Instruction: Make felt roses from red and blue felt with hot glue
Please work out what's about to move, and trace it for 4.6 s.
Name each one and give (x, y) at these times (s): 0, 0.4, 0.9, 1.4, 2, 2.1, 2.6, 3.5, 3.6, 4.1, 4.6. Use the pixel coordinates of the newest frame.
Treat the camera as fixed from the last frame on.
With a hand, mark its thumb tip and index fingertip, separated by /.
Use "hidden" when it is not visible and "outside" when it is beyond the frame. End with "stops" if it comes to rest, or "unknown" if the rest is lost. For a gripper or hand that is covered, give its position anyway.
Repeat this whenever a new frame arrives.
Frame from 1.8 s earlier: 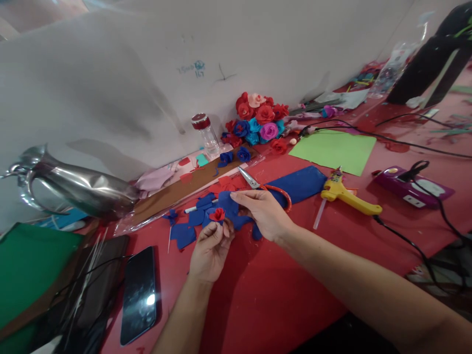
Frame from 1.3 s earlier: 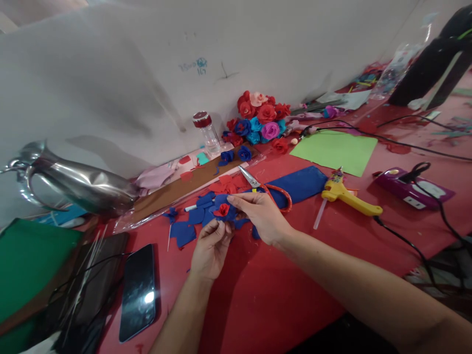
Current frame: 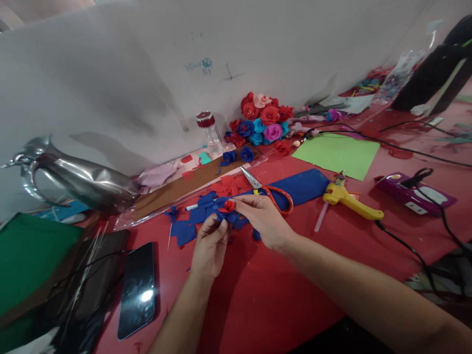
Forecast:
blue felt petal: (225, 214) (223, 215) (221, 215) (217, 214) (218, 215) (218, 215) (219, 213) (217, 209) (215, 208) (218, 209) (218, 211)
right hand: (225, 201)/(223, 206) (225, 202)/(224, 208) (231, 206)/(231, 210) (232, 201)/(232, 206) (221, 222)/(225, 220) (220, 222)/(225, 219) (220, 223)/(225, 218) (235, 210)/(231, 208) (236, 210)/(224, 214) (232, 208)/(224, 216) (236, 211)/(226, 221)

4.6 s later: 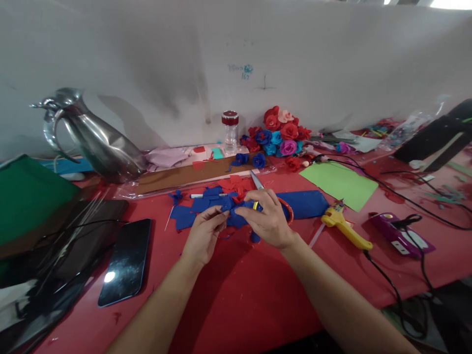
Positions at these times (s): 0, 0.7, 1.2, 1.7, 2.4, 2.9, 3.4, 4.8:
right hand: (245, 208)/(233, 215) (237, 209)/(234, 210) (237, 208)/(243, 191) (243, 205)/(243, 190) (247, 199)/(248, 203) (230, 214)/(233, 210) (231, 210)/(234, 212) (228, 213)/(233, 216)

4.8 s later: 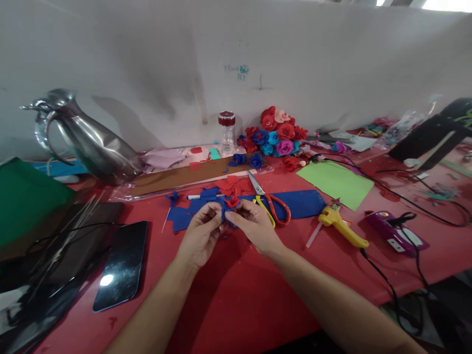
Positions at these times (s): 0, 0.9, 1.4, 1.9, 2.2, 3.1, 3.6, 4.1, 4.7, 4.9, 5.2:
small red felt rose: (232, 204) (233, 201) (233, 200) (231, 220) (228, 215) (231, 202) (226, 206) (230, 203) (227, 204) stops
blue felt petal: (226, 210) (228, 208) (228, 207) (226, 211) (222, 210) (223, 205) (220, 207) (223, 204) (220, 204) stops
left hand: (227, 214)/(220, 211) (229, 215)/(225, 217) (232, 216)/(231, 217) (224, 218)/(228, 217) (222, 216)/(222, 211) (218, 210)/(218, 211) (221, 211)/(217, 215) (228, 215)/(228, 217) (225, 215)/(219, 210) stops

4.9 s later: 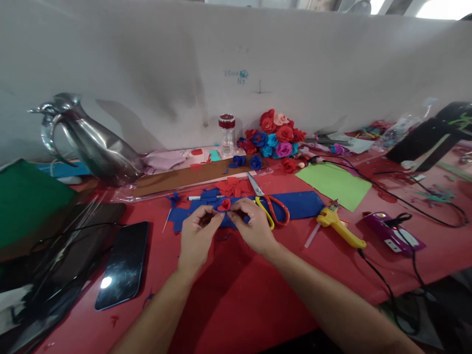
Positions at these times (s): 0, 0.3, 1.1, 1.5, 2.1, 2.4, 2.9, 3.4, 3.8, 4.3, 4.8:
small red felt rose: (225, 205) (226, 205) (233, 219) (239, 225) (234, 221) (229, 214) (227, 211) (225, 217) (219, 202) (218, 205) (219, 211)
blue felt petal: (219, 205) (220, 205) (229, 211) (233, 216) (232, 211) (227, 207) (224, 206) (223, 210) (222, 210) (223, 213) (222, 221)
left hand: (224, 215)/(218, 213) (223, 214)/(216, 211) (219, 215)/(228, 215) (226, 217)/(234, 222) (225, 217)/(231, 222) (223, 217)/(227, 219) (228, 216)/(228, 219) (227, 218)/(226, 220) (228, 217)/(219, 213) (231, 221)/(221, 218) (234, 229)/(228, 219)
right hand: (228, 211)/(227, 217) (229, 212)/(227, 216) (236, 201)/(235, 215) (233, 212)/(234, 218) (241, 195)/(235, 205) (238, 197)/(237, 213) (238, 207)/(238, 211) (227, 220)/(224, 217) (224, 219)/(227, 220) (226, 218)/(232, 220) (229, 228)/(233, 229)

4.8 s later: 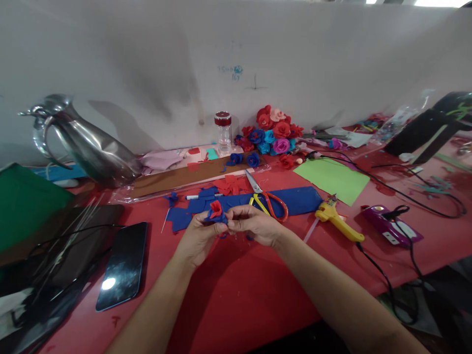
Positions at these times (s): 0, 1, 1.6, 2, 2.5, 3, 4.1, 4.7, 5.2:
small red felt rose: (215, 209) (212, 204) (219, 214) (226, 220) (235, 220) (236, 222) (233, 227) stops
blue felt petal: (219, 219) (215, 211) (214, 210) (222, 213) (232, 210) (230, 216) stops
left hand: (232, 226)/(225, 217) (225, 218)/(214, 216) (224, 215)/(220, 217) (224, 217)/(226, 220) (223, 214)/(229, 218) (227, 215)/(230, 220) (224, 221)/(222, 229) stops
right hand: (225, 225)/(230, 227) (222, 216)/(227, 217) (218, 223)/(223, 216) (218, 224)/(223, 218) (232, 204)/(232, 211) (231, 211)/(230, 216) (229, 215)/(235, 220) (226, 214)/(234, 223) (228, 212)/(235, 223)

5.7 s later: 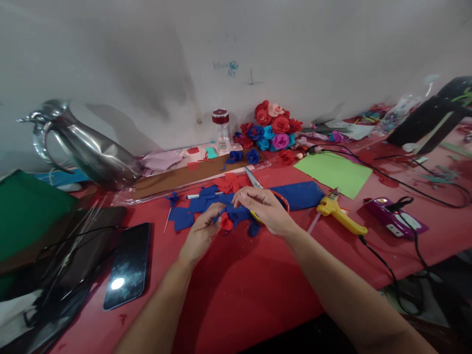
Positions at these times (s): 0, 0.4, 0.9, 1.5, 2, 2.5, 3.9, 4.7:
small red felt rose: (226, 223) (226, 223) (229, 226) (224, 223) (223, 217) (221, 218) (224, 220) (219, 208)
blue felt petal: (229, 213) (229, 213) (231, 217) (229, 215) (224, 207) (223, 208) (227, 210) (215, 203)
left hand: (226, 220)/(230, 219) (226, 218)/(229, 222) (229, 220)/(225, 227) (228, 224)/(227, 222) (222, 215)/(224, 211) (223, 216)/(224, 211) (225, 217)/(227, 213) (221, 209)/(224, 207)
right hand: (238, 195)/(238, 211) (230, 207)/(235, 215) (231, 212)/(233, 219) (233, 201)/(233, 214) (228, 212)/(231, 214) (229, 205)/(233, 212) (235, 199)/(233, 198) (229, 211)/(228, 210)

